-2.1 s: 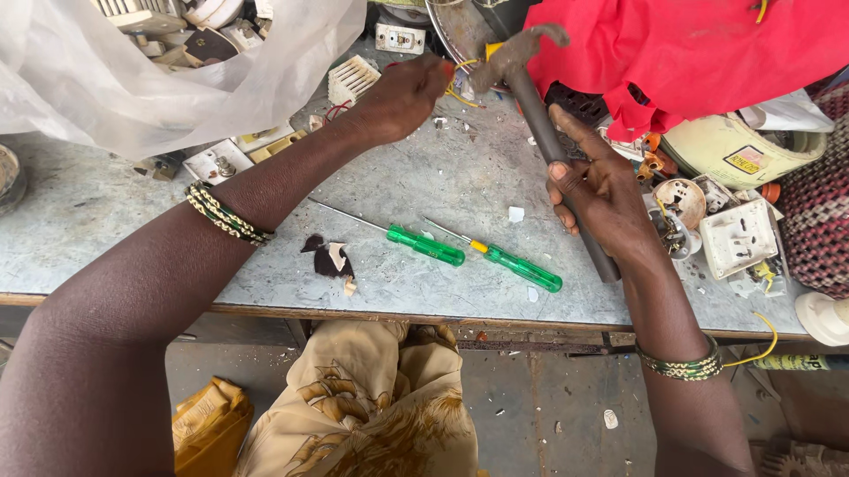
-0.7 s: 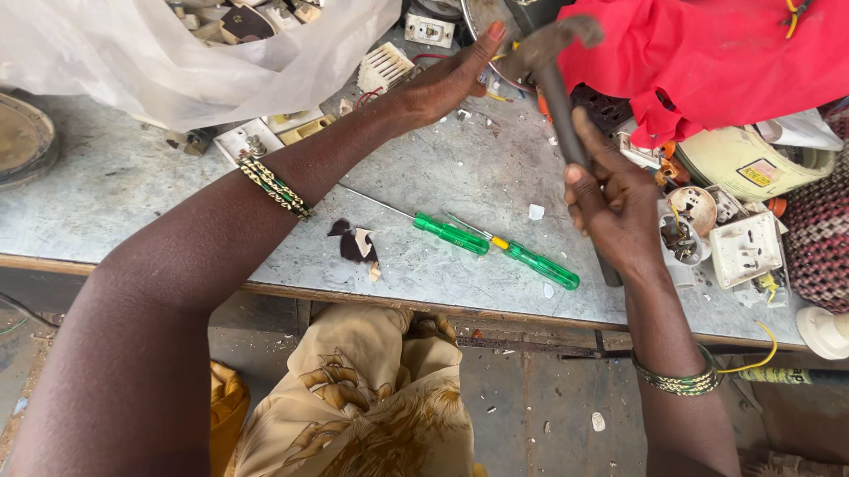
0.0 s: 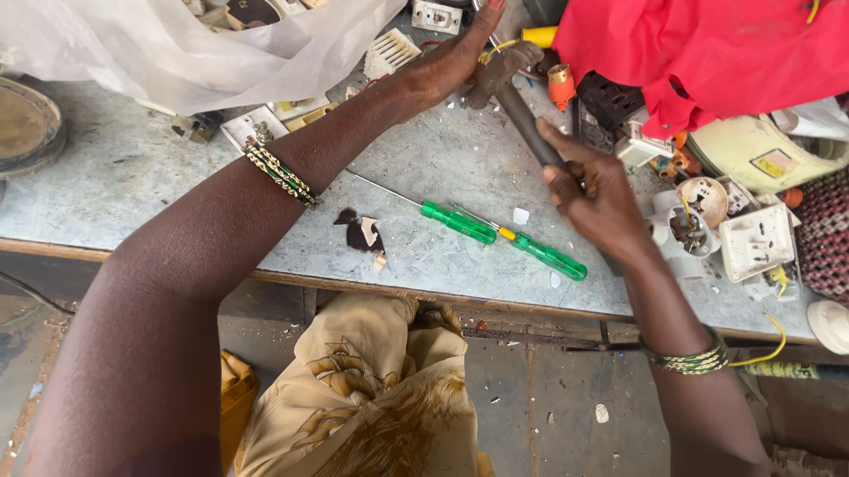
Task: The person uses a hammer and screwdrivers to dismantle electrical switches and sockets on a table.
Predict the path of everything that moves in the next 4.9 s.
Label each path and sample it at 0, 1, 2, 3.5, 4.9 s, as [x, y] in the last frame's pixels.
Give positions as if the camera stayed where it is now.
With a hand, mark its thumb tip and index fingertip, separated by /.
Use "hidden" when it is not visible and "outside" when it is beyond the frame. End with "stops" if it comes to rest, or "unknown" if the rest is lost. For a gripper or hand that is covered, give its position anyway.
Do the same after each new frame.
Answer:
claw hammer: [533, 135] [625, 72] [559, 122] [577, 117] outside
knotted yellow wire bundle: [496, 53] [496, 53] [496, 79] [521, 91] [561, 153]
left hand: [493, 22]/[492, 7] [474, 27]/[479, 10] [467, 114]/[460, 109] [472, 91]/[465, 88] [597, 240]/[585, 186]
right hand: [538, 175]/[537, 117] [605, 139]/[637, 82] [557, 131]/[546, 110] [566, 145]/[570, 120] outside

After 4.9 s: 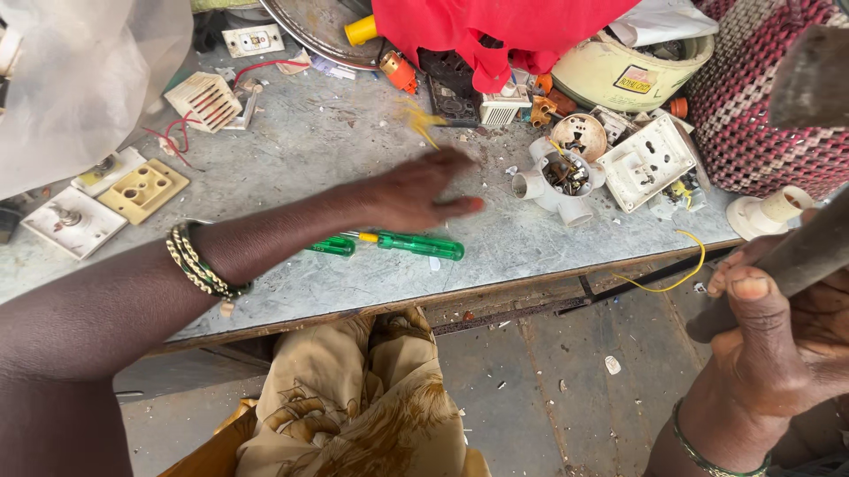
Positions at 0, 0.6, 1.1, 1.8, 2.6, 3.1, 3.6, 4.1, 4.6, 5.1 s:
claw hammer: [812, 238] [794, 224] [815, 203] [713, 169] [415, 135] [413, 142] stops
green screwdriver: [322, 244] [322, 244] [322, 244] [322, 244] [304, 223] [306, 180] [302, 148] [204, 98] [180, 164] [228, 203]
green screwdriver with yellow collar: [391, 240] [391, 240] [391, 240] [391, 240] [391, 240] [391, 240] [329, 153] [292, 139] [273, 205] [314, 206]
knotted yellow wire bundle: [422, 123] [497, 193] [521, 96] [538, 96] stops
black and white plastic fragments: [191, 278] [191, 278] [191, 278] [191, 278] [191, 278] [191, 278] [191, 278] [372, 254] [509, 235] hidden
small white plastic chip: [381, 210] [381, 210] [381, 210] [381, 210] [381, 210] [424, 219] hidden hidden hidden hidden
left hand: [482, 202]/[467, 148] [478, 199]/[472, 145] [508, 92]/[503, 80] [438, 151]/[453, 120] [300, 243]/[290, 219] [285, 178]/[275, 175] [279, 155]/[287, 134] [217, 139]/[191, 110] [188, 185]/[165, 162] [205, 221]/[200, 200]
right hand: [745, 272]/[784, 248] [718, 255]/[723, 273] [722, 260]/[763, 245] [675, 245]/[714, 207] [434, 131]/[422, 119] [432, 234]/[424, 207] [400, 316]/[391, 275] [312, 225]/[286, 217] [522, 210]/[520, 204] [481, 240]/[482, 237]

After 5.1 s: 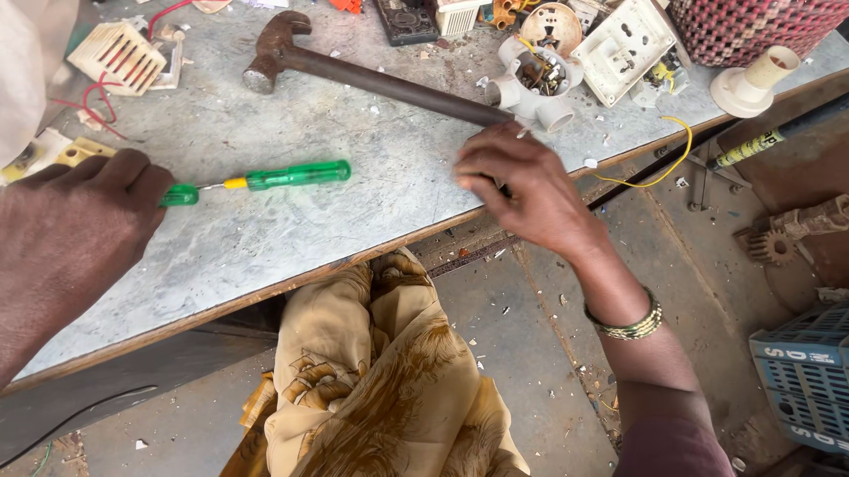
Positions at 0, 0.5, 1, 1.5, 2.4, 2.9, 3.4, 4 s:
claw hammer: [371, 82] [371, 82] [371, 82] [337, 91] [326, 108] stops
green screwdriver: [170, 195] [129, 227] [143, 225] stops
green screwdriver with yellow collar: [263, 179] [238, 199] [244, 195] stops
curved yellow wire: [671, 168] [671, 168] [671, 168] [671, 168] [671, 168] [644, 156] outside outside
left hand: [153, 220]/[140, 198] [135, 250]/[138, 221] [179, 269]/[201, 239] [106, 290]/[143, 233] [224, 172]/[233, 144] [224, 174]/[228, 148] [164, 158]/[162, 131] [174, 179]/[174, 157]
right hand: [459, 185]/[458, 181] [617, 161]/[617, 148] [413, 148]/[413, 134] [409, 152]/[400, 109] [696, 184]/[702, 158] [632, 175]/[625, 181] [727, 69]/[726, 50] [600, 13]/outside

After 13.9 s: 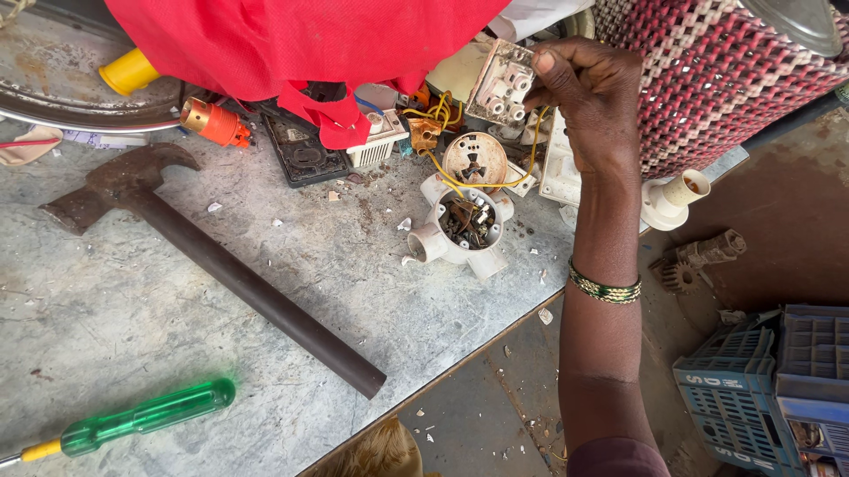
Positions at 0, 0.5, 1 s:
small white socket with terminals: [504, 83] [484, 92] [497, 99]
right hand: [540, 55]/[531, 59] [520, 66]/[511, 61] [512, 64]/[500, 58]

